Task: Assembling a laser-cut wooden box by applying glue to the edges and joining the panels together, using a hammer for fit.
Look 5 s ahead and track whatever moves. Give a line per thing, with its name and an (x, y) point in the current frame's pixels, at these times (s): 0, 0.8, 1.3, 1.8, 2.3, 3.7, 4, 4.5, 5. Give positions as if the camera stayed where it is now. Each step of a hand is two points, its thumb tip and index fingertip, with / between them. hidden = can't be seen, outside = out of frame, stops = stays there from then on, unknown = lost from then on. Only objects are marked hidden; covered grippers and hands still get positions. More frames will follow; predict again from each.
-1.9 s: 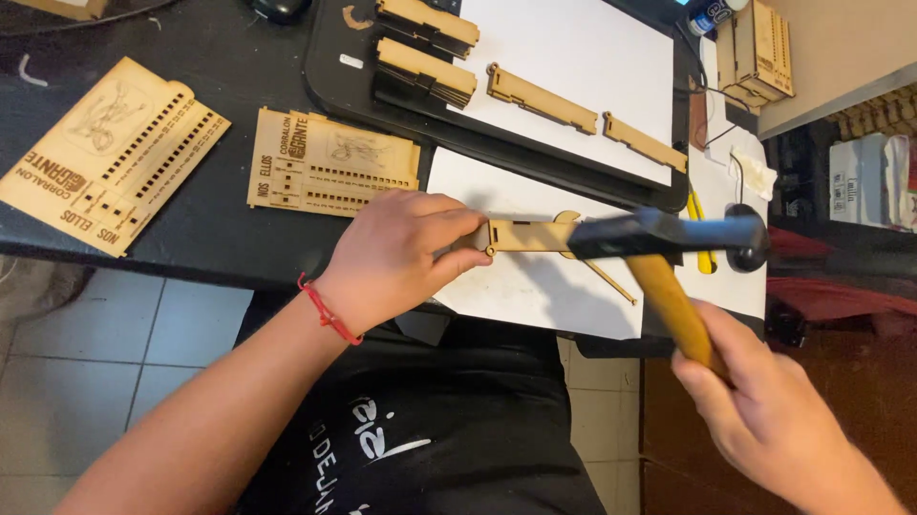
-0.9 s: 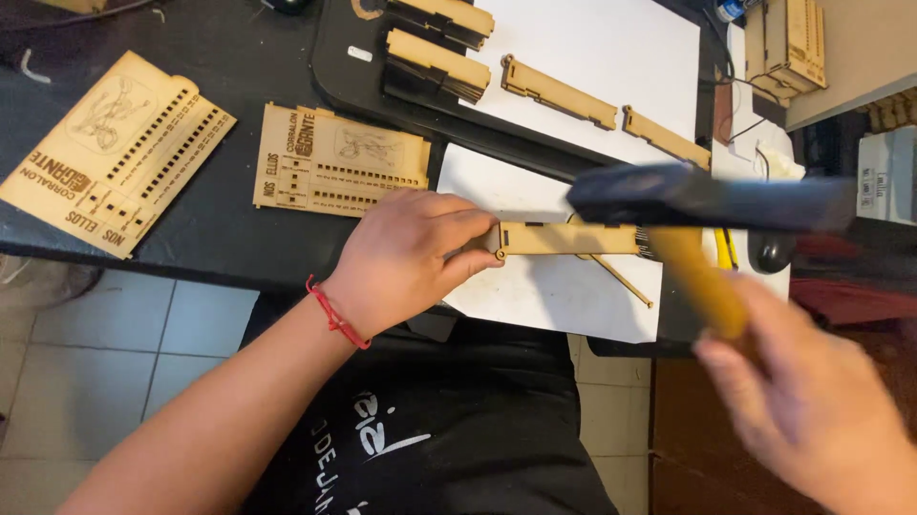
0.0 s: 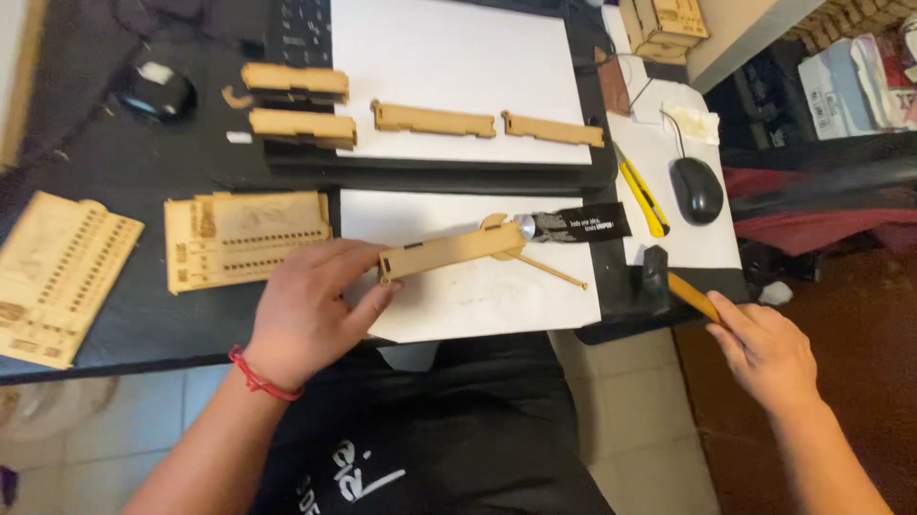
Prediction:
hammer with red-tipped wooden handle: (724, 315) (713, 299) stops
partly assembled wooden box: (451, 252) (447, 242) (446, 239) (444, 237) (438, 253) (434, 242) (468, 244) stops
left hand: (395, 287)/(385, 256) (388, 280)/(378, 249) (384, 281)/(381, 247) (384, 278)/(380, 245) (368, 269)/(373, 237) (394, 288)/(396, 243) (438, 256)/(457, 234) (437, 251)/(456, 237) (442, 257)/(460, 241)
right hand: (716, 331)/(712, 296) (658, 279)/(674, 239) (485, 246)/(488, 214) (485, 242)/(488, 214) (484, 266)/(491, 224) (461, 257)/(471, 226) (471, 257)/(479, 221) (474, 252)/(474, 218) (475, 257)/(480, 225)

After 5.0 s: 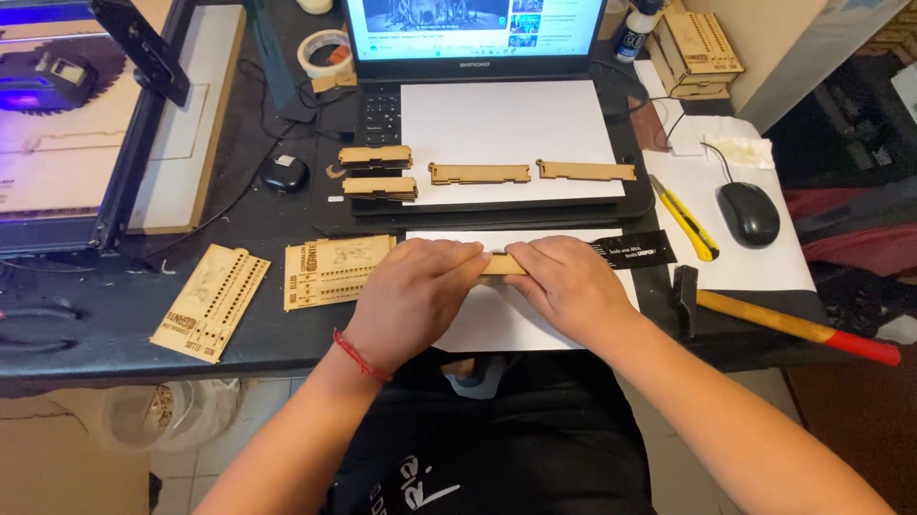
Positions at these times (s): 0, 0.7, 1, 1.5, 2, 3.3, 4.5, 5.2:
partly assembled wooden box: (499, 266) (471, 264) (468, 261) (471, 262) (469, 263) (442, 259) (468, 284) (434, 289)
left hand: (474, 274)/(488, 261) (451, 272)/(457, 262) (449, 270)/(458, 254) (443, 265)/(455, 246) (443, 268)/(454, 247) (388, 210)/(412, 214) (423, 302)/(413, 246) (407, 281)/(418, 285)
right hand: (508, 278)/(512, 252) (477, 275)/(483, 252) (475, 274)/(483, 255) (483, 265)/(499, 260) (483, 268)/(498, 258) (482, 341)/(485, 329) (513, 277)/(503, 262) (447, 299)/(460, 290)

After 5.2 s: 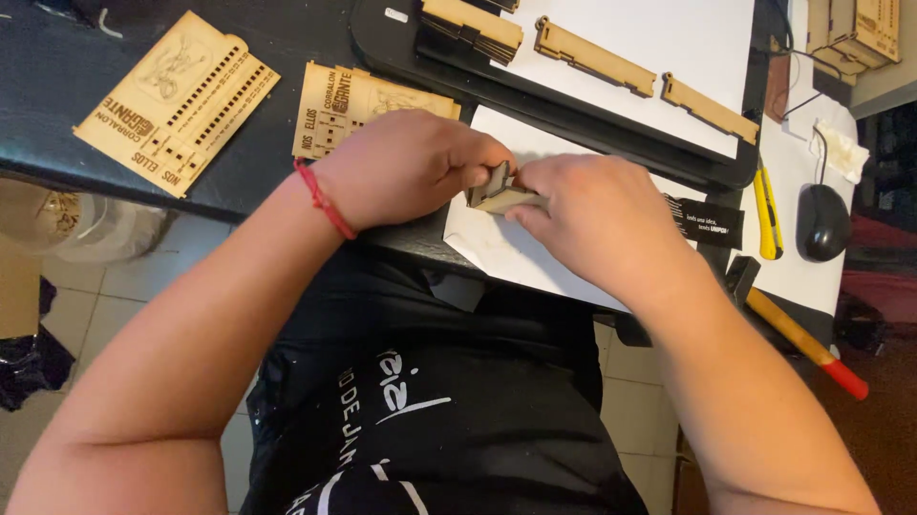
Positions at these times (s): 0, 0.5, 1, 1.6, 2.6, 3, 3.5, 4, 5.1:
partly assembled wooden box: (504, 196) (502, 193) (502, 192) (501, 194) (571, 205) stops
narrow wooden side panel with hinge ring: (595, 59) (595, 59) (595, 59) (595, 59) (595, 59) (595, 59) (594, 59) (585, 60) (626, 300)
left hand: (478, 175)/(489, 183) (474, 177)/(486, 187) (464, 190)/(461, 184) (460, 191)/(458, 185) (369, 224)/(346, 251) (418, 250)/(424, 208) (406, 217)/(415, 195) (395, 210)/(408, 209) (619, 319)/(628, 315)
right hand: (516, 213)/(533, 207) (511, 205)/(536, 207) (512, 205)/(527, 200) (510, 205)/(530, 210) (625, 307)/(626, 301) (713, 285)/(714, 270) (642, 110)/(648, 81) (625, 93)/(626, 55) (625, 359)/(625, 361)

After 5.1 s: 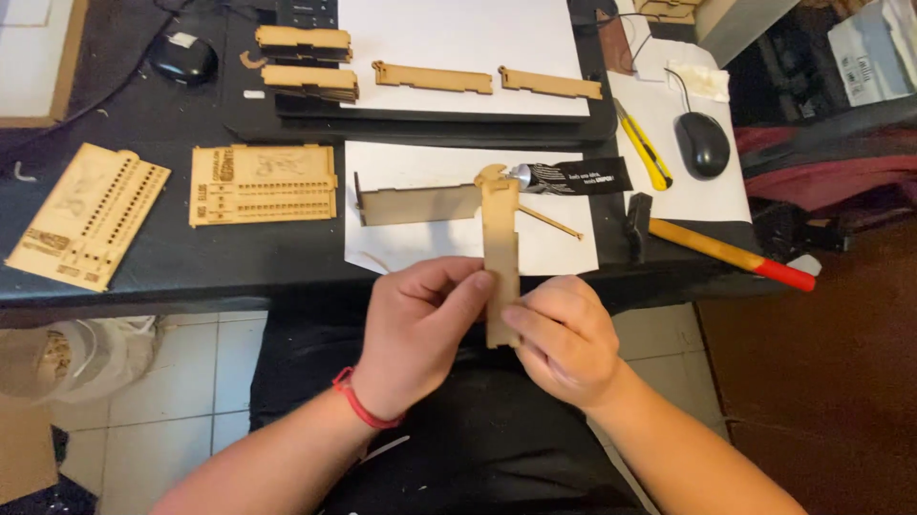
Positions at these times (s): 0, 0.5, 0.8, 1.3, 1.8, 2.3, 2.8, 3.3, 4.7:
narrow wooden side panel with hinge ring: (500, 263) (505, 312) (490, 270) (482, 252) (501, 250) (503, 251) stops
black glue tube: (572, 177) (561, 181) (546, 179) (570, 170) stops
left hand: (486, 280)/(495, 274) (500, 308)/(499, 312) (486, 271)/(481, 273) (475, 252)/(470, 253) (495, 250)/(484, 251) stops
right hand: (510, 314)/(503, 314) (561, 198)/(557, 173) (554, 194)/(540, 162) (548, 211)/(547, 188) (553, 222)/(543, 216) (557, 219)/(554, 217) (561, 220)/(557, 221) (560, 214)/(550, 216) (565, 212)/(554, 209)

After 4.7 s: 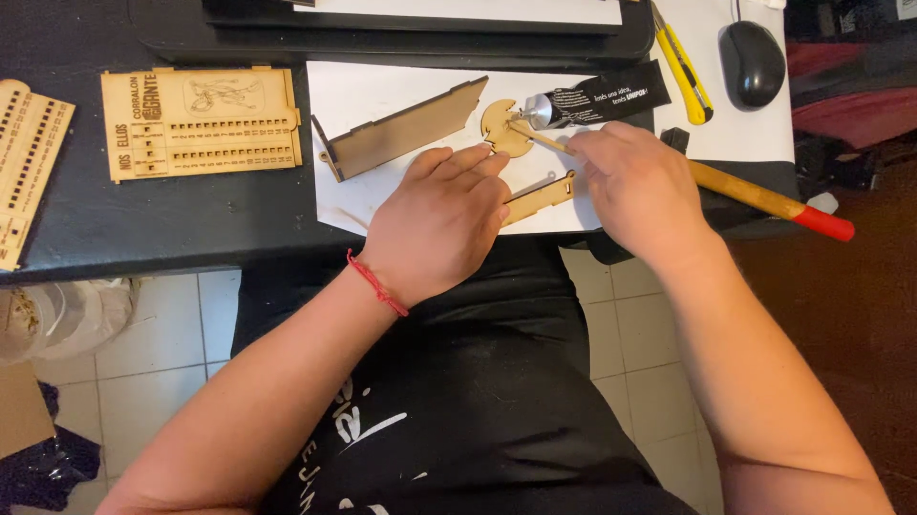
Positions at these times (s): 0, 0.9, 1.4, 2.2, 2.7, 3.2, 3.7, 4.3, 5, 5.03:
narrow wooden side panel with hinge ring: (519, 207) (521, 204) (503, 185) (424, 257) (432, 269) (428, 263) (425, 272) (426, 282) stops
thin wooden glue stick: (559, 146) (614, 116) (661, 58) (669, 83) outside outside outside outside outside outside
left hand: (503, 211)/(491, 206) (506, 209)/(504, 202) (475, 194)/(487, 199) (412, 270)/(425, 264) (422, 286)/(435, 279) (416, 281)/(427, 269) (415, 289)/(422, 285) (418, 299)/(427, 292) stops
right hand: (589, 155)/(575, 151) (640, 114)/(619, 112) (683, 83)/(669, 99) (705, 99)/(665, 133) (841, 54)/(879, 30) outside/(758, 62) (705, 26)/(736, 31) outside outside/(783, 40) outside/(784, 41)

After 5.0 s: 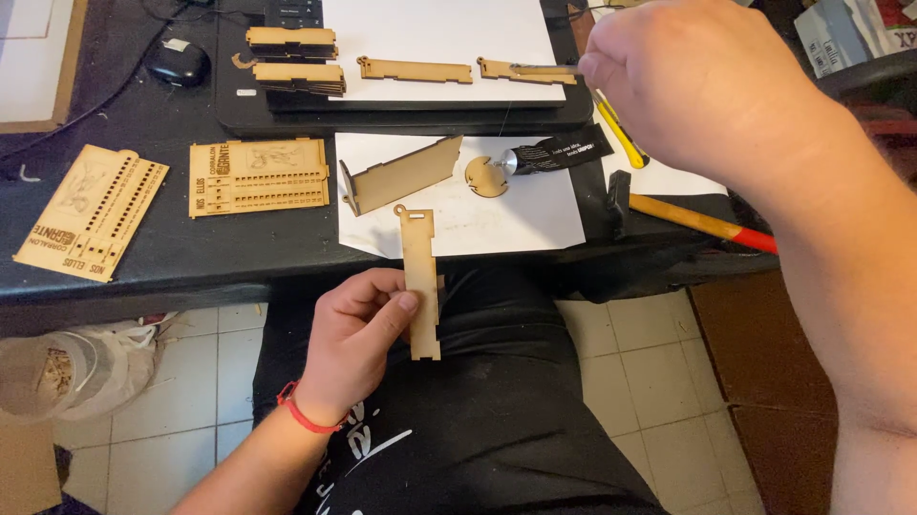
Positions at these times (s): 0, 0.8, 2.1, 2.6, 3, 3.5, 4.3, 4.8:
narrow wooden side panel with hinge ring: (420, 283) (421, 285) (414, 287) (419, 290) (414, 286) (426, 283) (439, 284) (439, 286)
thin wooden glue stick: (565, 69) (594, 97) (550, 149) (531, 193) (519, 158) (513, 183) (502, 231) (506, 217)
left hand: (412, 297)/(419, 291) (413, 301)/(420, 294) (408, 299)/(415, 296) (408, 301)/(415, 298) (406, 300)/(412, 295) (420, 294)/(428, 298) (432, 294)/(435, 303) (432, 295)/(429, 312)
right hand: (598, 64)/(641, 96) (624, 104)/(593, 85) (563, 174)/(559, 168) (541, 196)/(533, 206) (544, 175)/(520, 175) (583, 187)/(567, 176) (524, 233)/(508, 222) (529, 217)/(516, 208)

